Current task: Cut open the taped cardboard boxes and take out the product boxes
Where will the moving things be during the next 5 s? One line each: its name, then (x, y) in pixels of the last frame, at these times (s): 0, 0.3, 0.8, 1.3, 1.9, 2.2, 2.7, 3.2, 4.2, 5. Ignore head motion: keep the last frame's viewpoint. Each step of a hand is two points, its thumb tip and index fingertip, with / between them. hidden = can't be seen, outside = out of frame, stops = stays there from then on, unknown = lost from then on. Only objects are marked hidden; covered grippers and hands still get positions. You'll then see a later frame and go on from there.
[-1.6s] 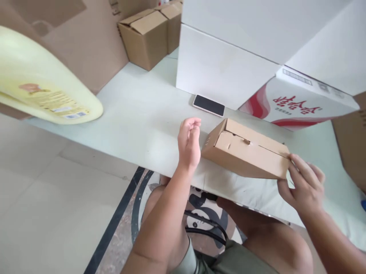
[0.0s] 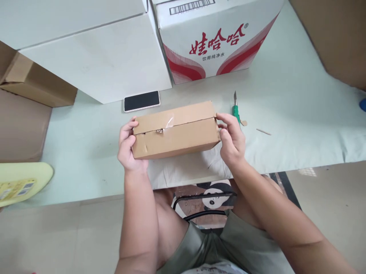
brown cardboard box with torn seam: (176, 131) (176, 130) (176, 130) (177, 131) (177, 131) (192, 133) (200, 137) stops
green utility knife: (236, 110) (236, 110) (236, 110) (236, 110) (232, 104) (268, 92) (304, 112) (247, 143) (248, 123) (248, 125)
left hand: (133, 136)/(134, 126) (133, 137)/(134, 127) (133, 138)/(135, 127) (135, 138)/(136, 128) (134, 138)/(136, 127) (149, 141)/(149, 130) (155, 143)/(158, 131) stops
right hand: (222, 128)/(212, 116) (214, 120)/(211, 111) (216, 113)/(210, 116) (233, 110)/(229, 111) (235, 116)/(243, 100) (275, 100)/(281, 81) outside/(327, 117) (226, 145)/(246, 130) (231, 120)/(255, 114) (232, 121)/(255, 115)

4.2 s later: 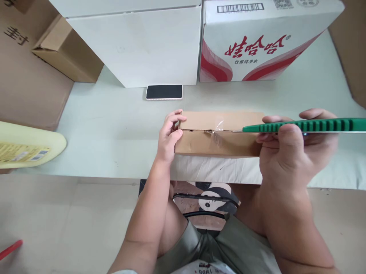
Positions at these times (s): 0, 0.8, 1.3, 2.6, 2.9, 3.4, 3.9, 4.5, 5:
brown cardboard box with torn seam: (219, 134) (219, 134) (219, 133) (218, 134) (218, 134) (218, 133) (212, 133) (218, 133) (222, 136)
green utility knife: (300, 126) (301, 128) (301, 124) (299, 126) (300, 127) (310, 133) (298, 124) (314, 128) outside
right hand: (286, 120)/(302, 119) (288, 121)/(302, 121) (290, 117)/(299, 120) (284, 120)/(296, 122) (274, 124)/(289, 122) (277, 130)/(293, 125) (259, 127)/(276, 121) (280, 123)/(299, 122) outside

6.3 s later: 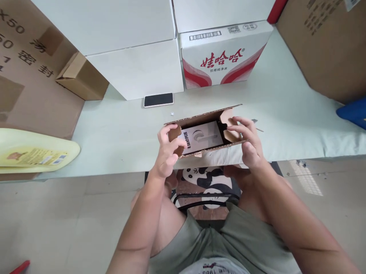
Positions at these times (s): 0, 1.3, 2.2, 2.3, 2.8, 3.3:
brown cardboard box with torn seam: (203, 133) (204, 128) (212, 131) (214, 130) stops
left hand: (178, 156)/(185, 152) (169, 140)/(164, 142) (178, 150)/(172, 152) (178, 150)/(172, 152) (179, 147)/(174, 149) (179, 143)/(176, 144)
right hand: (245, 143)/(226, 130) (254, 124)/(233, 113) (204, 145)/(195, 136) (207, 147)/(196, 132) (205, 145)/(196, 126) (205, 135)/(196, 127)

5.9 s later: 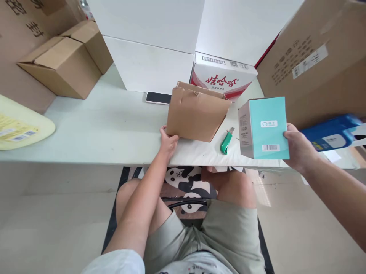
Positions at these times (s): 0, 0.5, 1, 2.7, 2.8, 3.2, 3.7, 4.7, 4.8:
teal and white product box: (264, 129) hidden hidden (226, 72) (228, 71) (221, 72) (237, 62) (258, 113) (258, 113)
left hand: (178, 137)/(167, 128) (178, 122)/(168, 101) (210, 134)/(203, 119) (215, 42)/(212, 49) (219, 41)/(214, 44) (214, 47)/(211, 60) (230, 39)/(227, 42) (209, 111)/(204, 117) (189, 109)/(186, 117)

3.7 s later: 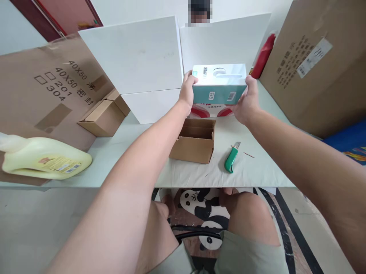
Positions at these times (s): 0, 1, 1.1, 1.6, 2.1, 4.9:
brown cardboard box with torn seam: (194, 141) (194, 141) (194, 141) (188, 139) (193, 140) (171, 128)
teal and white product box: (219, 84) (267, 122) (266, 122) (253, 95) hidden hidden
left hand: (201, 73)/(202, 74) (183, 137)/(181, 143) (168, 137)/(167, 144) (155, 139)/(154, 143) (157, 139)/(162, 139) (120, 156)/(134, 140)
right hand: (243, 80)/(232, 81) (271, 132)/(268, 134) (267, 134)/(266, 135) (247, 114)/(248, 113) (216, 152)/(218, 123) (119, 167)/(122, 161)

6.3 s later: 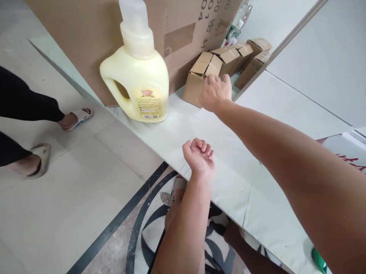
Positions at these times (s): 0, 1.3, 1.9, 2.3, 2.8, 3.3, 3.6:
green utility knife: (319, 260) (319, 260) (319, 260) (320, 233) (309, 230) outside outside
brown taped cardboard box: (201, 78) (349, 206) outside outside outside outside outside
left hand: (191, 140)/(198, 149) (288, 170)/(274, 152) (301, 177)/(286, 157) (310, 189)/(295, 162) (321, 191)/(306, 171) (315, 192)/(299, 170) (315, 193)/(296, 168)
right hand: (201, 88)/(205, 85) (327, 240)/(315, 215) (352, 251)/(325, 229) (347, 247)/(331, 239) (321, 236)/(318, 231) outside unknown

